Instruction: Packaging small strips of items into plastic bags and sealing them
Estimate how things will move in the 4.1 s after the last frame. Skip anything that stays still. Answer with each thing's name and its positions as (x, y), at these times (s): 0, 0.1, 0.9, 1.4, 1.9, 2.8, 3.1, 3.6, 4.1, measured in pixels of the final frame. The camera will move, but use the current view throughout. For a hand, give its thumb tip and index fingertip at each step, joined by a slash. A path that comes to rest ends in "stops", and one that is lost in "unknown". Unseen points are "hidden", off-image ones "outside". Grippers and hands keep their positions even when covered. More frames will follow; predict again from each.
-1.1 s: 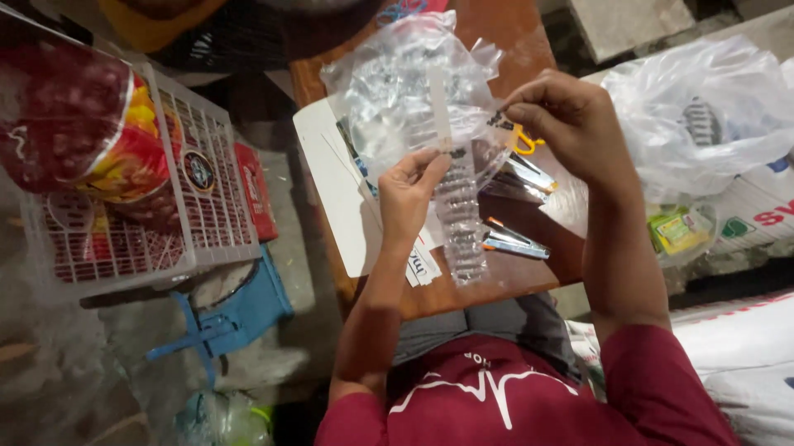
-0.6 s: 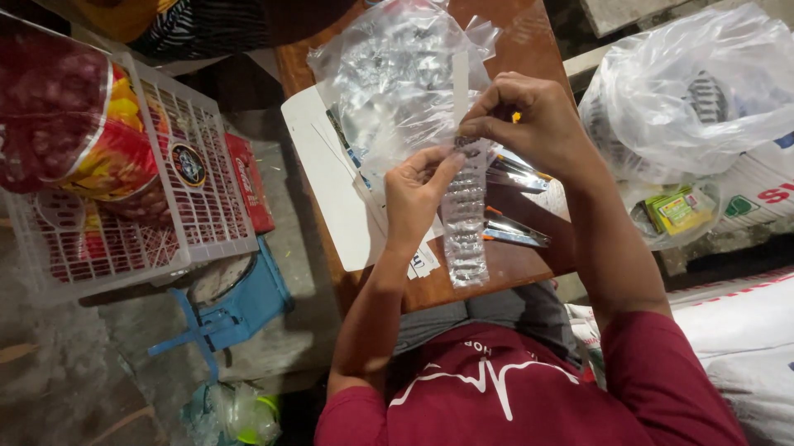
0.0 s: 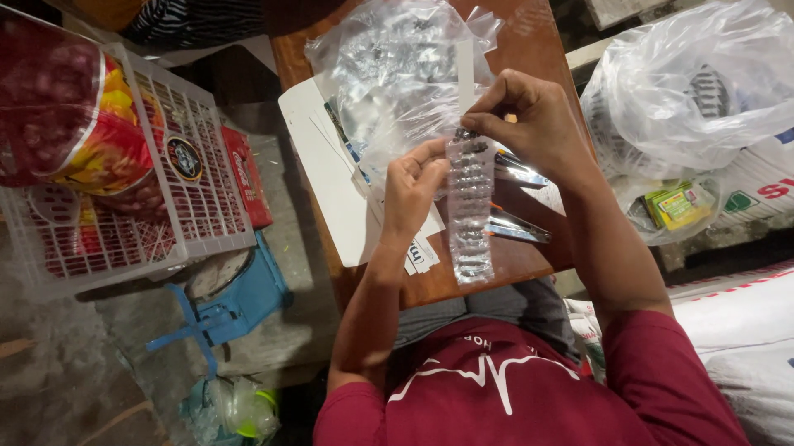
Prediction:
cardboard strip with clear packets attached: (470, 201) (471, 202) (464, 208) (464, 209) (479, 216) (481, 221) (480, 222) stops
stapler with orange tips: (517, 225) (517, 225) (517, 225) (509, 222) (559, 164) (535, 170) (533, 170) (528, 171) (542, 211)
left hand: (445, 164)/(456, 142) (439, 159)/(456, 143) (462, 150)/(458, 144) (462, 148)/(458, 142) (485, 166)/(484, 152) (488, 174)/(493, 163) (487, 173)/(492, 163) (494, 176)/(497, 166) (490, 175)/(487, 161)
right hand: (461, 122)/(478, 119) (461, 123)/(478, 120) (466, 135)/(473, 119) (496, 248)/(496, 205) (530, 192)/(534, 140) (509, 185)/(506, 156) (503, 181)/(503, 155) (499, 186)/(502, 161) (524, 225)/(529, 198)

